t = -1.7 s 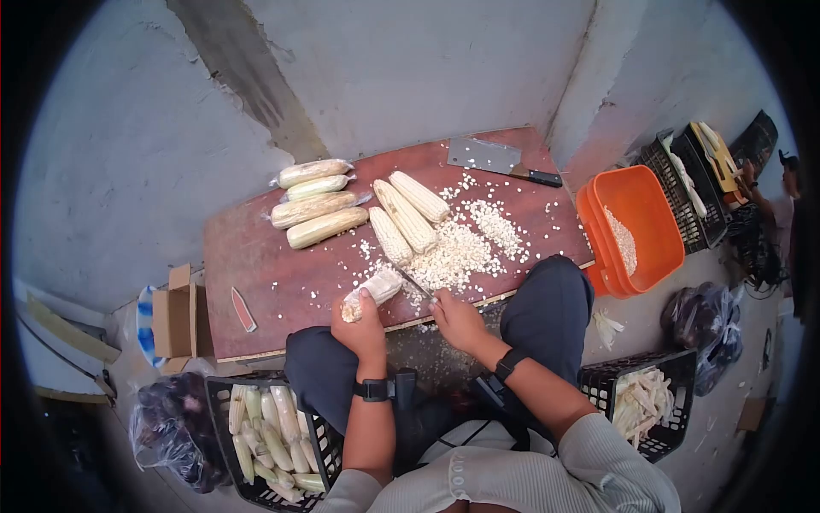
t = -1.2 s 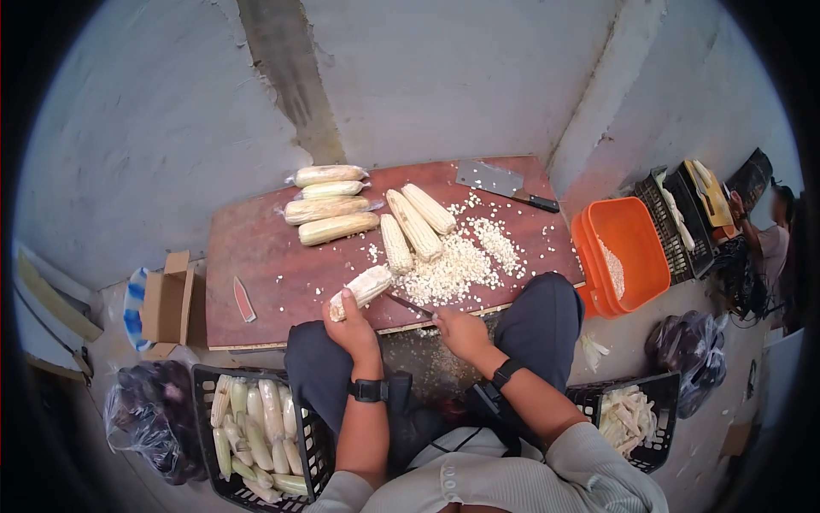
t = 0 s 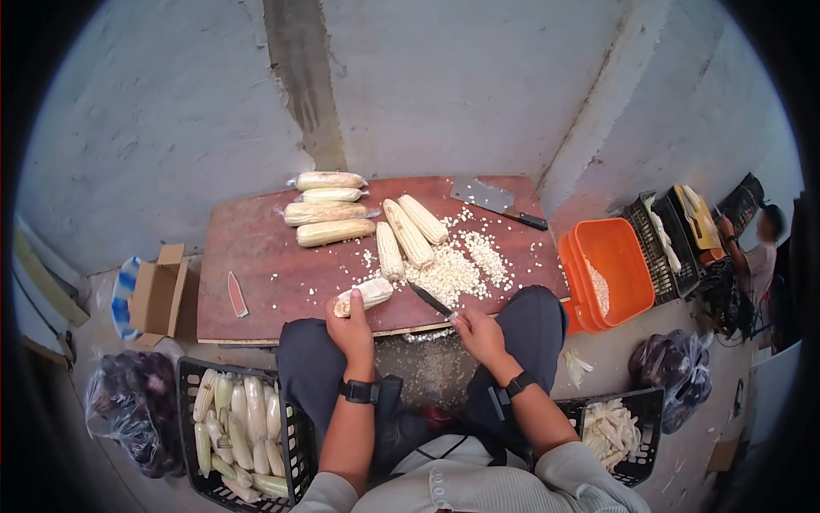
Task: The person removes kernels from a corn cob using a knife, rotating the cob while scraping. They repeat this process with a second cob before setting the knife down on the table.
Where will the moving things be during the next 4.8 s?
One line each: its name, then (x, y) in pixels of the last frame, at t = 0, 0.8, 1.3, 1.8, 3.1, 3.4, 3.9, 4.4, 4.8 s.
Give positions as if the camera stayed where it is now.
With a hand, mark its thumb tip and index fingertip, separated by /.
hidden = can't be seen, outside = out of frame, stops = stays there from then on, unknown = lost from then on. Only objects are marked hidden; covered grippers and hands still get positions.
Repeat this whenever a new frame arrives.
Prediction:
pale corn cob: (364, 296) (397, 310) (401, 310) (406, 311) (404, 318) (404, 318) (403, 317) (400, 317) (395, 314)
small kitchen knife: (436, 304) (422, 324) (413, 327) (412, 304) (401, 314) (423, 325) (400, 309) (410, 315) (424, 322)
left hand: (354, 291)/(346, 295) (406, 315)/(384, 301) (402, 310)/(387, 306) (411, 317)/(396, 307) (404, 320)/(396, 314) (405, 319)/(394, 312) (409, 320)/(398, 312) (406, 319)/(391, 312) (399, 316)/(386, 309)
right hand: (457, 320)/(463, 321) (433, 347)/(439, 339) (424, 352)/(433, 352) (423, 323)/(426, 318) (421, 337)/(426, 331) (447, 348)/(450, 345) (420, 331)/(425, 329) (430, 338)/(438, 335) (443, 347)/(451, 346)

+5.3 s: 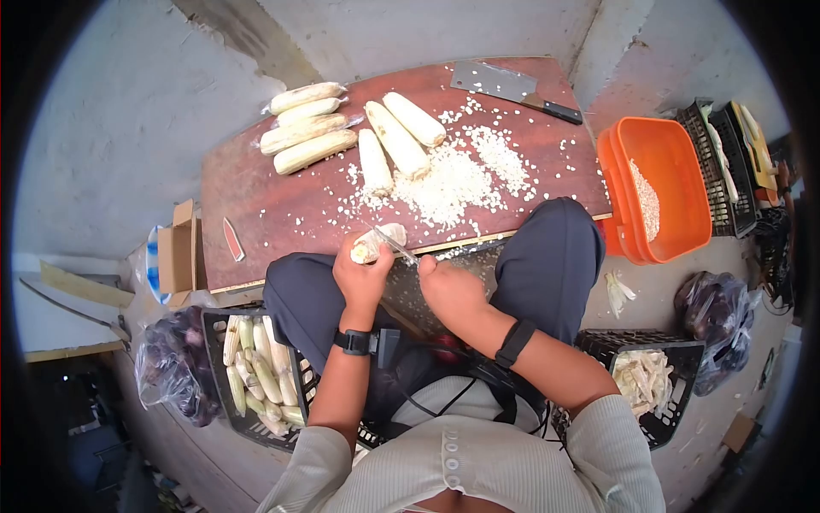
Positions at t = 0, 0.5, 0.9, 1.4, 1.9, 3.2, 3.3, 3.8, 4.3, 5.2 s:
small kitchen knife: (400, 248) (393, 240) (396, 240) (391, 233) (418, 250) (416, 241) (406, 229) (392, 227) (421, 232) (412, 235)
right hand: (428, 274)/(434, 273) (424, 265)/(428, 262) (429, 269)/(432, 266) (415, 254)/(418, 250) (443, 270)/(445, 264) (438, 262)/(441, 258) (430, 253)/(432, 248) (410, 250)/(423, 243) (437, 259)/(444, 254) (420, 257)/(431, 245)

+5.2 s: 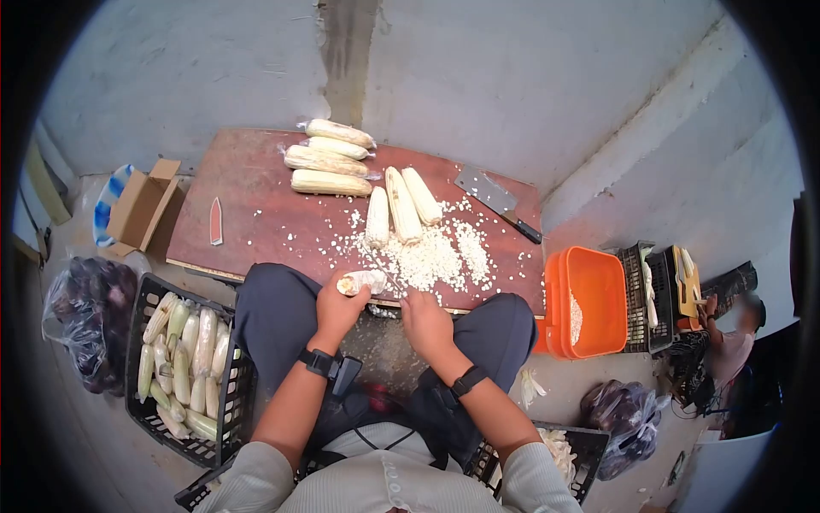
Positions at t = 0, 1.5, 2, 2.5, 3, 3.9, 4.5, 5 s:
small kitchen knife: (401, 285) (388, 265) (373, 282) (383, 287) (382, 288) (376, 288) (384, 286) (382, 285)
left hand: (366, 287)/(357, 281) (362, 284)/(354, 278) (365, 282)/(355, 276) (358, 283)/(345, 273) (367, 285)/(355, 272) stops
right hand: (403, 305)/(413, 298) (397, 293)/(407, 294) (393, 312)/(396, 308) (391, 312)/(404, 312) (397, 320)/(400, 315) (382, 313)/(390, 311) (387, 307)/(394, 306) (387, 300)/(392, 295)

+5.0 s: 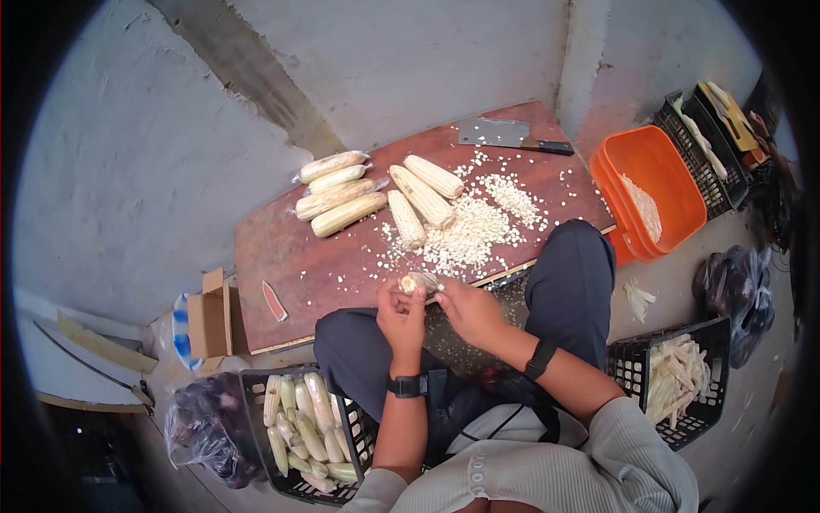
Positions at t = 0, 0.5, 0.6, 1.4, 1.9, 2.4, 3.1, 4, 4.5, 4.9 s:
small kitchen knife: (429, 285) (426, 285) (427, 285) (422, 280) (446, 292) (434, 275) (439, 288) (446, 284) (416, 264) (433, 294)
left hand: (419, 289)/(400, 281) (420, 290)/(400, 280) (420, 289)/(402, 280) (430, 294)/(416, 283) (410, 282)/(398, 277) (442, 292)/(428, 282) (407, 280)/(389, 272) (437, 291)/(423, 278) (425, 288)/(408, 277) (405, 283)/(389, 279)
right hand: (441, 297)/(445, 289) (446, 307)/(456, 300) (446, 307)/(455, 300) (439, 297)/(451, 291) (466, 316)/(481, 312) (453, 293)/(458, 284) (462, 312)/(473, 308) (455, 302)/(469, 298) (437, 281)/(447, 278) (458, 315)/(465, 312)

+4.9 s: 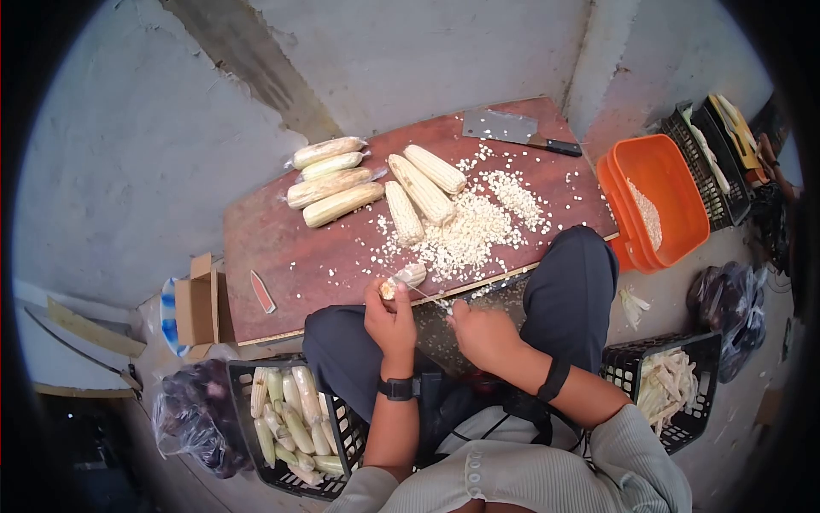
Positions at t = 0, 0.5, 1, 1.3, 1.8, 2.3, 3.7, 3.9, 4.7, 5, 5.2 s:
small kitchen knife: (430, 298) (419, 273) (431, 294) (423, 284) (425, 265) (433, 292) (408, 281) (406, 280) (416, 286) (407, 276) (408, 273)
left hand: (401, 284)/(384, 280) (426, 286)/(410, 285) (410, 285)/(393, 290) (419, 288)/(405, 292) (404, 291)/(392, 294) (414, 289)/(397, 291) (405, 290)/(393, 294) (399, 287)/(387, 292) stops
right hand: (455, 322)/(463, 318) (440, 292)/(445, 284) (448, 313)/(457, 310) (448, 304)/(450, 299) (440, 291)/(451, 289) (456, 312)/(460, 306) (435, 299)/(437, 294) (432, 295)/(433, 289) (445, 311)/(445, 303) (434, 294)/(434, 289) (429, 295)/(435, 291)

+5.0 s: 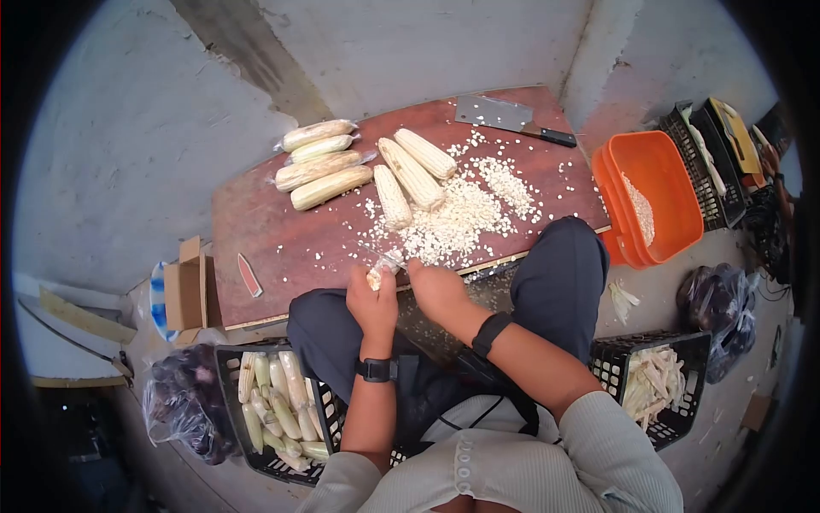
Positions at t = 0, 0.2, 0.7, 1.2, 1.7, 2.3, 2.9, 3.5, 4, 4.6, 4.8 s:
pale corn cob: (384, 268) (385, 271) (387, 277) (382, 269) (384, 280) (388, 281) (385, 290) (389, 280) (363, 275) (370, 268) (365, 279)
small kitchen knife: (393, 262) (394, 258) (421, 276) (405, 255) (414, 262) (409, 262) (419, 276) (405, 264) (414, 249) (439, 244) (432, 250)
left hand: (385, 268)/(373, 274) (385, 272)/(372, 277) (379, 277)/(370, 284) (373, 266)/(366, 276) (373, 278)/(365, 286) (381, 277)/(370, 282) (378, 285)/(366, 291) (383, 272)/(372, 281) (342, 287)/(342, 288) (358, 280)/(346, 276) (371, 275)/(354, 280)
right hand: (420, 280)/(421, 275) (415, 281)/(421, 277) (436, 297)/(446, 295) (422, 273)/(426, 269) (430, 282)/(442, 282) (424, 281)/(429, 276) (439, 300)/(444, 291) (424, 282)/(426, 277) (431, 269)/(442, 265) (459, 258)/(471, 257) (451, 274)/(462, 272)

